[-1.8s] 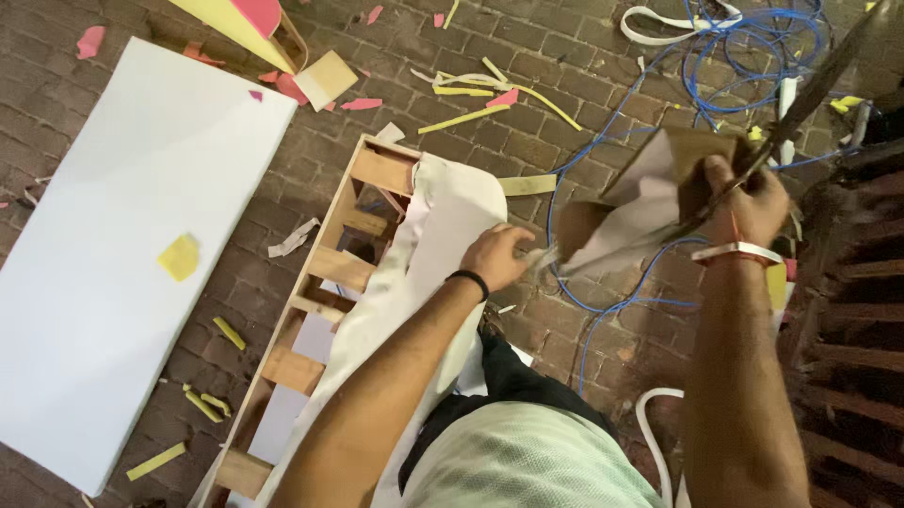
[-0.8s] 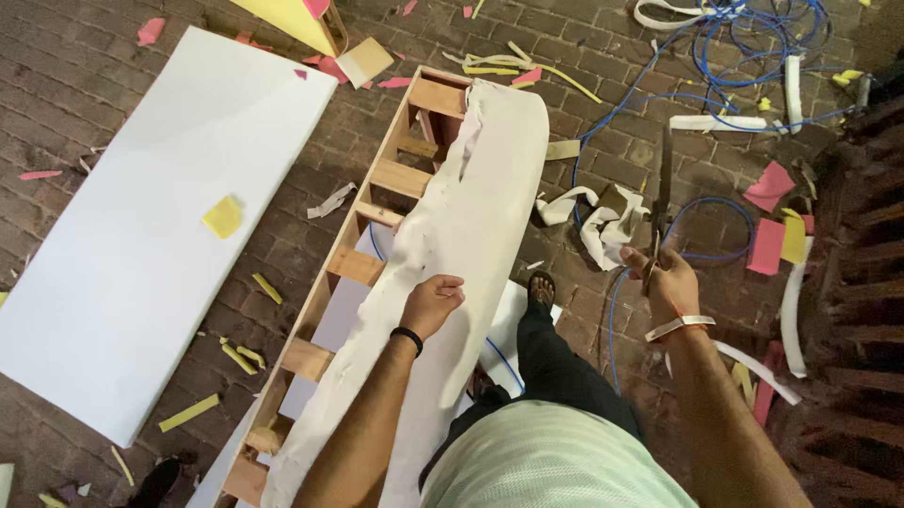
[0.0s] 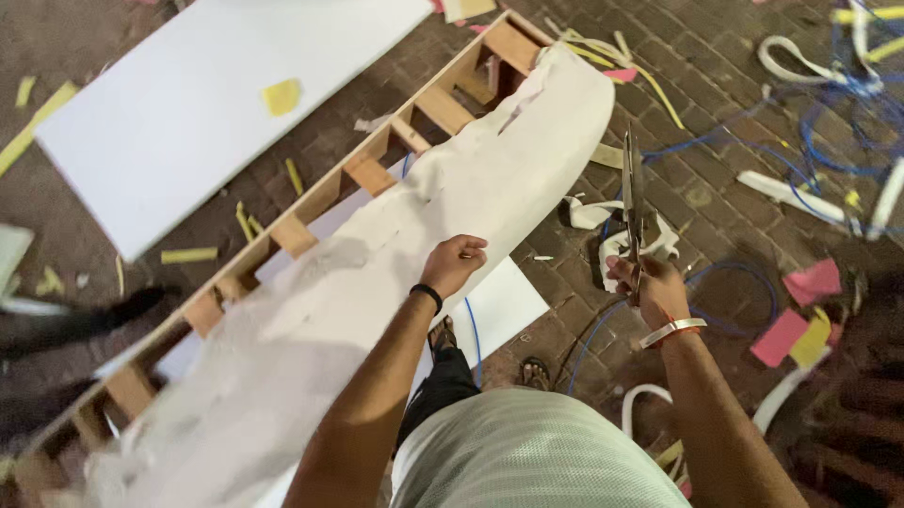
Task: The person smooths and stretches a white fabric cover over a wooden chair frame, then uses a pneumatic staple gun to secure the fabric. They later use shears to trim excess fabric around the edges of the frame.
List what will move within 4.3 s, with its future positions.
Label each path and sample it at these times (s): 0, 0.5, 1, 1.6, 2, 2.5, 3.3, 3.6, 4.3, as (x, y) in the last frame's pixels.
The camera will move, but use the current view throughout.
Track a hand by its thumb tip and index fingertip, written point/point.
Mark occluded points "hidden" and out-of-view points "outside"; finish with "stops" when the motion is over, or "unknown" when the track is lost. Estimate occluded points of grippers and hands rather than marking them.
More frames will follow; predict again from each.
large metal shears: (631, 226) (627, 252) (624, 255) (594, 240) (592, 254) (585, 255) (581, 261) (581, 276) (635, 288)
left hand: (483, 257)/(481, 247) (502, 285)/(496, 271) (514, 216)/(512, 157) (476, 194)/(450, 125) (488, 224)/(461, 167) (489, 253)/(468, 205) (380, 305)/(400, 267) (366, 285)/(354, 265) (449, 298)/(445, 283)
right hand: (613, 259)/(614, 269) (617, 278)/(621, 294) (618, 273)/(620, 290) (591, 265)/(588, 279) (583, 275)/(582, 288) (584, 285)/(575, 297) (584, 299)/(580, 307) (611, 324)/(613, 309) (638, 327)/(628, 330)

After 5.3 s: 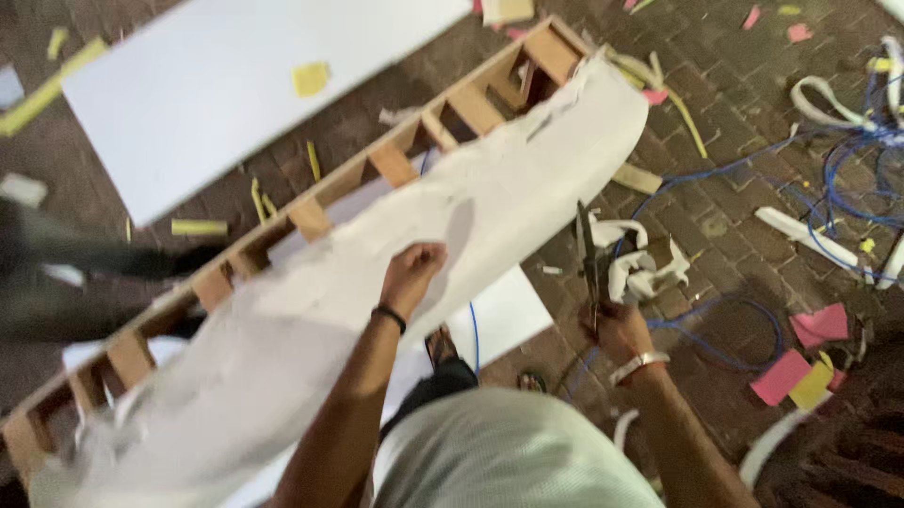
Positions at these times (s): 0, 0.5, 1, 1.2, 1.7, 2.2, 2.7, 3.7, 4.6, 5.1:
large metal shears: (589, 271) (603, 299) (726, 460) outside outside hidden hidden hidden hidden hidden
wooden chair frame covered in white fabric: (339, 289) (339, 289) (339, 289) (339, 289) (339, 289) (339, 289) (339, 289) (339, 289) (339, 289) (387, 223)
left hand: (443, 255)/(442, 251) (470, 260)/(476, 254) (554, 329)/(561, 328) (588, 359)/(594, 356) (684, 471)/(689, 464) (674, 371)/(674, 363) (626, 214)/(628, 213) (567, 156)/(551, 162) (541, 177)/(529, 236) (525, 153)/(504, 210)
right hand: (588, 309)/(581, 310) (586, 340)/(577, 339) (665, 458)/(656, 466) outside outside outside/(805, 478) (757, 241)/(761, 212) (608, 113)/(584, 106) (556, 144)/(505, 152) (506, 140)/(478, 145)

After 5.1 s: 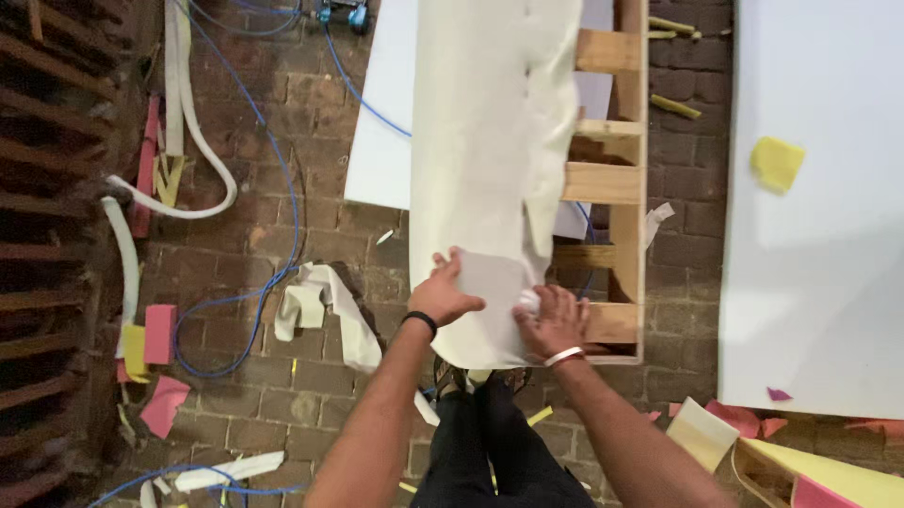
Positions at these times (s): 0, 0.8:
wooden chair frame covered in white fabric: (516, 92) (572, 175)
left hand: (479, 307)/(447, 244) (602, 308)/(603, 253)
right hand: (510, 301)/(535, 279) (638, 252)/(646, 269)

